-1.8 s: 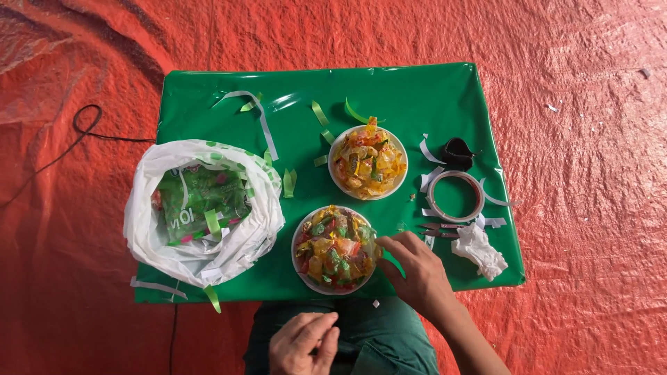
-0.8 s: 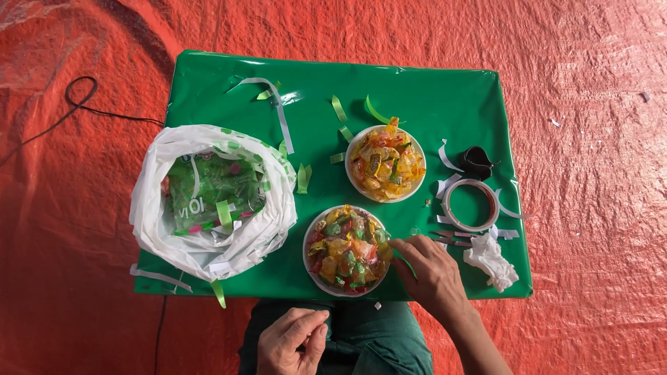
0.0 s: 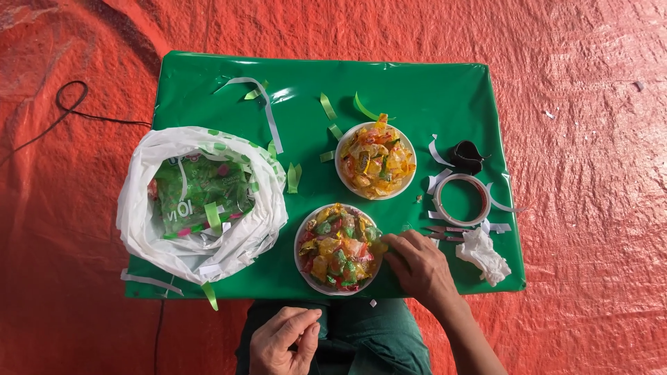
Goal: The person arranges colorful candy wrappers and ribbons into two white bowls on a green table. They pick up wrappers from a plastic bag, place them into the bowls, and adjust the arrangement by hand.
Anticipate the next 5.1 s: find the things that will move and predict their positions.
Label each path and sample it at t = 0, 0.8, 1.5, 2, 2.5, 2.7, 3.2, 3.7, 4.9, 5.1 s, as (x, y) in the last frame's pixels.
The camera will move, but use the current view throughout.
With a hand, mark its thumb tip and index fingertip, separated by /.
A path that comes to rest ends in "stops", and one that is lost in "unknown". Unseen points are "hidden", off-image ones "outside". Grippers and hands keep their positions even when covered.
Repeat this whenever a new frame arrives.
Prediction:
yellow wrapped candy: (379, 247) (380, 249) (381, 252) (389, 249) (367, 352) (382, 348) (391, 268) (377, 249) stops
left hand: (316, 323)/(318, 313) (313, 326)/(317, 314) (292, 326)/(298, 312) (293, 325)/(299, 313) (359, 344)/(361, 348) (369, 336)/(374, 344) (367, 330)/(372, 334) (358, 328)/(362, 332) (351, 340)/(356, 314) (354, 344)/(359, 320)
right hand: (387, 252)/(384, 238) (386, 245)/(394, 256) (393, 254)/(395, 259) (392, 260)/(398, 244) (376, 363)/(373, 346) (387, 360)/(378, 333) (391, 277)/(393, 261) (378, 257)/(379, 240) (398, 269)/(394, 255) (394, 267)/(389, 254)

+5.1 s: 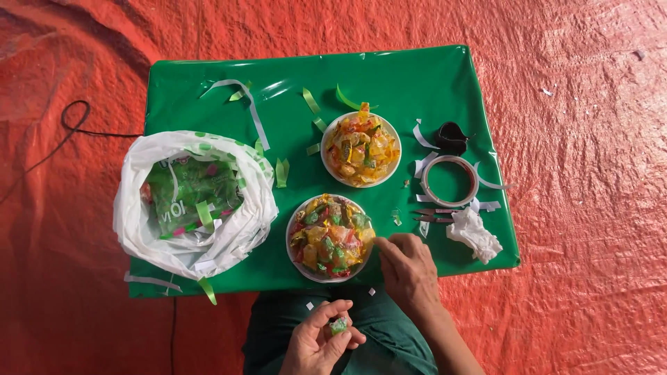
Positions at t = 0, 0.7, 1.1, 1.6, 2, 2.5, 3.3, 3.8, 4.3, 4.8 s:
green wrapped candy: (338, 326) (343, 310) (360, 313) (370, 317) (362, 330) (383, 264) (371, 244) (366, 242) (353, 234) (355, 239)
left hand: (349, 328)/(353, 305) (346, 318)/(347, 290) (355, 322)/(347, 274) (339, 311)/(352, 303) (359, 329)/(347, 343) (326, 304)/(325, 297) (345, 236)/(337, 237) (342, 233)/(339, 232) (341, 233)/(338, 232) (342, 242)/(338, 235)
right hand: (383, 251)/(378, 239) (383, 274)/(372, 267) (366, 319)/(353, 301) (375, 321)/(360, 313) (371, 332)/(363, 315) (381, 271)/(378, 254) (364, 249)/(365, 233) (357, 244)/(359, 231) (361, 242)/(355, 235) (363, 241)/(358, 235)

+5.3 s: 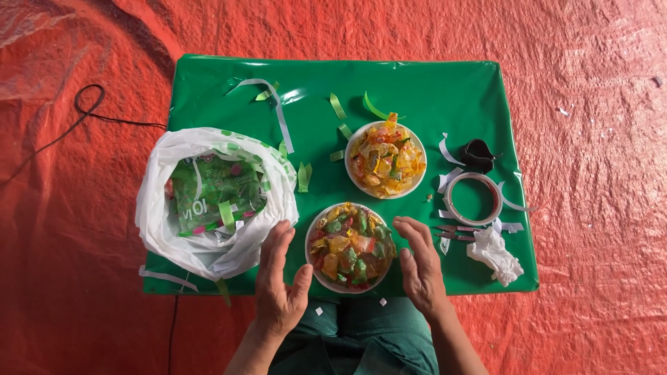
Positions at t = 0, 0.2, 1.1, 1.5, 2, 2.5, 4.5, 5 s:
left hand: (306, 267)/(291, 232) (296, 267)/(285, 225) (323, 258)/(316, 203) (335, 253)/(332, 207) (341, 250)/(338, 210) (338, 253)/(335, 210) (279, 313)/(318, 275) (213, 294)/(270, 250)
right hand: (405, 250)/(395, 225) (410, 240)/(399, 215) (382, 247)/(380, 207) (371, 247)/(364, 211) (365, 245)/(360, 217) (368, 249)/(361, 215) (419, 228)/(423, 211) (446, 226)/(432, 205)

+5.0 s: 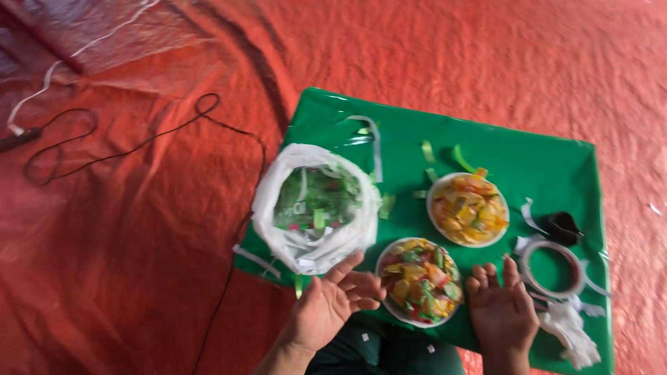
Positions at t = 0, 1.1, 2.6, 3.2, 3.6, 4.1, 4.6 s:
red wrapped candy: hidden hidden (416, 341) (404, 352) (402, 349) (386, 262) (417, 254)
left hand: (312, 278)/(360, 256) (271, 188)/(274, 184) (413, 346)/(414, 354) (410, 345)/(418, 335) (411, 342)/(409, 335) (396, 268)/(396, 254) (421, 253)/(427, 244)
right hand: (521, 283)/(508, 259) (497, 282)/(497, 267) (440, 369)/(432, 326) (416, 344)/(407, 334) (418, 344)/(403, 329) (496, 334)/(487, 324) (482, 310)/(473, 302)

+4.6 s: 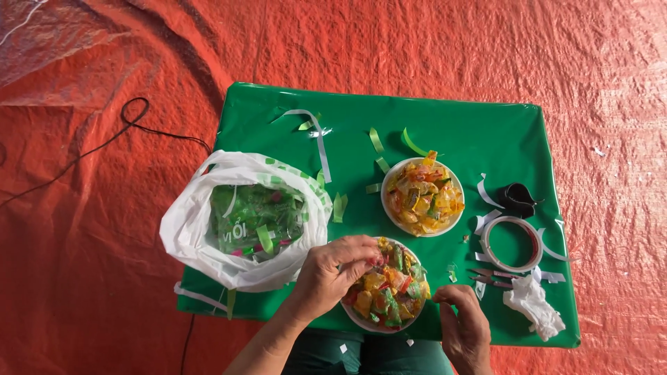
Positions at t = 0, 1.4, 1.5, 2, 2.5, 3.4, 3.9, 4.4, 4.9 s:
green printed candy packet: (256, 219) (256, 219) (256, 219) (256, 219) (256, 219) (256, 219) (258, 212) (251, 213) (240, 204)
left hand: (372, 263)/(377, 252) (382, 257)/(389, 243) (383, 261)/(391, 249) (335, 321)/(331, 297) (273, 308)/(265, 300) (250, 252)/(252, 235) (220, 215)/(227, 213) (210, 199)/(211, 191) (199, 177)/(200, 184)
right hand: (447, 302)/(436, 296) (454, 295)/(443, 290) (454, 295)/(444, 290) (462, 304)/(457, 295) (499, 316)/(496, 304) (484, 288)/(471, 295) (480, 288)/(468, 290) (480, 290)/(474, 280) (478, 288)/(472, 282)

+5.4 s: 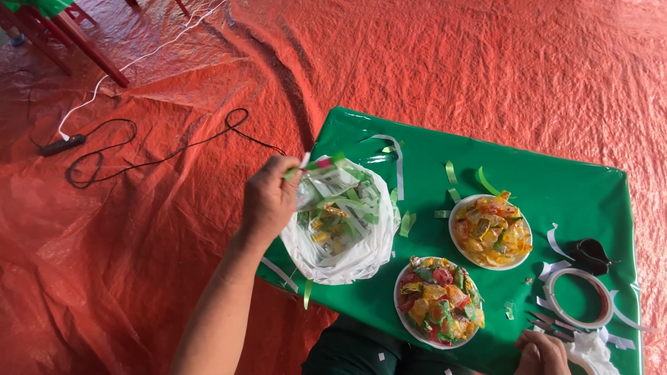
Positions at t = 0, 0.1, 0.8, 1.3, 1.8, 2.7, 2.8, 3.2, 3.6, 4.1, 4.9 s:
green printed candy packet: (339, 197) (336, 192) (348, 207) stops
golden wrapped candy: hidden hidden hidden hidden hidden (295, 184) (298, 198) (390, 295) (374, 332) (339, 258) (370, 249)
golden wrapped candy: hidden hidden hidden hidden hidden (319, 205) (317, 222) (404, 330) (405, 368) outside (440, 365)
left hand: (295, 169)/(296, 167) (288, 166)/(289, 166) (314, 181)/(318, 178) (320, 218)/(328, 199) (341, 199)/(334, 191) (292, 189)/(301, 177) (296, 201)/(306, 189) (386, 299)/(395, 286) (370, 326)/(379, 325) (354, 262)/(360, 257) (413, 367)/(411, 333)
right hand: (534, 338)/(525, 332) (533, 339)/(525, 332) (527, 337)/(521, 327) (522, 338)/(515, 329) (519, 336)/(512, 325) (537, 333)/(538, 323) (536, 339)/(529, 328) (395, 344)/(404, 315) (404, 368)/(400, 350) outside (443, 373)/(438, 361)

